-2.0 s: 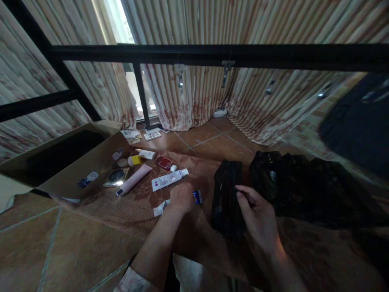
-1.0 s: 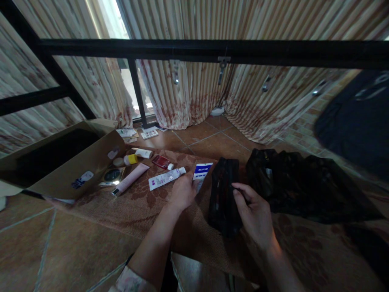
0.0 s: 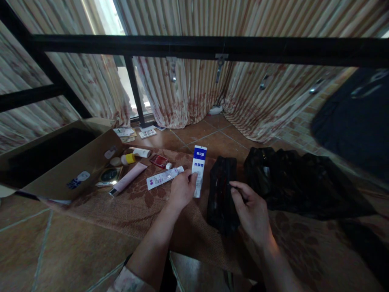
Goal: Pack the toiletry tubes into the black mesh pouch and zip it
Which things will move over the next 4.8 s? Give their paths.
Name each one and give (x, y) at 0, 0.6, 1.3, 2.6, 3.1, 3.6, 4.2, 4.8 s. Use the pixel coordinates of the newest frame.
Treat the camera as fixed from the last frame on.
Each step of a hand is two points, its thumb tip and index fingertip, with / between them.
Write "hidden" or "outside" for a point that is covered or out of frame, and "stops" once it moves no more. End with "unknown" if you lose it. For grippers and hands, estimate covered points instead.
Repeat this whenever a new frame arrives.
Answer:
white tube with blue label: (198, 170) (200, 171) (200, 175) (205, 176) (205, 176) (195, 185) (194, 183) (217, 170)
black mesh pouch: (222, 195) (223, 195) (222, 195) (225, 193) (225, 194) (225, 195) (224, 195) (224, 207)
left hand: (195, 174)/(196, 182) (199, 172)/(197, 182) (199, 177)/(200, 184) (204, 192)/(211, 171) (209, 193)/(214, 173) (191, 184)/(188, 179) (191, 186)/(193, 188) (219, 183)/(221, 182)
right hand: (233, 189)/(228, 184) (232, 189)/(228, 184) (232, 189)/(227, 184) (244, 193)/(237, 186) (241, 192)/(234, 186) (239, 192)/(233, 186) stops

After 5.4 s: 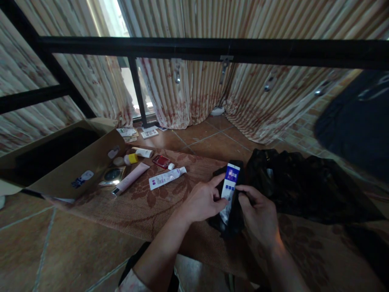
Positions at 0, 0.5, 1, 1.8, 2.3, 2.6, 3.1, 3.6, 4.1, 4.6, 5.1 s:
white tube with purple print: (167, 178) (167, 178) (167, 178) (167, 178) (171, 175) (170, 175) (178, 181) (189, 185) (198, 176) (213, 181) (219, 186)
black mesh pouch: (227, 206) (228, 202) (227, 198) (227, 197) (228, 197) (228, 197) (227, 197) (227, 197) (226, 197) (226, 203) (226, 204)
left hand: (225, 202)/(229, 176) (228, 196)/(230, 187) (216, 187)/(218, 184) (205, 177)/(206, 171) (175, 179)/(172, 172) (170, 182)/(168, 176) (178, 189)/(173, 179) (197, 187)/(188, 190) (203, 175)/(202, 181) (210, 182)/(219, 176) (227, 194)/(227, 186)

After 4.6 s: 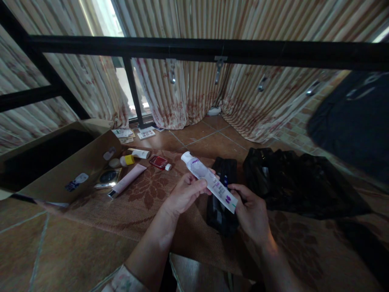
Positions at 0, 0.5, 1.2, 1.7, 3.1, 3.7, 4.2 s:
white tube with purple print: (209, 181) (215, 186) (217, 180) (223, 188) (222, 192) (232, 198) (228, 198)
left hand: (206, 182)/(215, 176) (223, 193)/(223, 186) (227, 194)/(224, 175) (219, 193)/(218, 183) (209, 200)/(218, 195) (210, 209)/(220, 203) (210, 206)/(219, 199)
right hand: (231, 192)/(226, 189) (234, 191)/(228, 189) (236, 191)/(229, 189) (237, 192)/(229, 189) (211, 208)/(229, 184) (230, 209)/(228, 188) (221, 206)/(227, 185)

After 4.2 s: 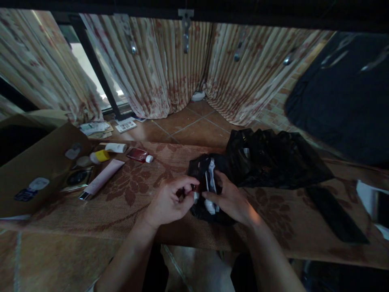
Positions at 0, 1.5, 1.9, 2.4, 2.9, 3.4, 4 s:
white tube with purple print: (211, 183) (201, 184) stops
black mesh pouch: (210, 191) (202, 185) (200, 187) (200, 188) (200, 187) (199, 187) (203, 186)
small round cream jar: (84, 161) (84, 161) (84, 161) (97, 161) (114, 160) (139, 159) (199, 163)
left hand: (192, 194)/(200, 186) (190, 174)/(187, 181) (154, 160)/(157, 166) (92, 164)/(90, 162) (94, 164)/(92, 164) (139, 161)/(141, 152) (206, 176)/(201, 157)
right hand: (204, 192)/(210, 170) (213, 180)/(217, 166) (214, 174)/(215, 167) (211, 172)/(212, 167) (213, 173)/(210, 168) (206, 171)/(210, 164) (216, 171)/(216, 161)

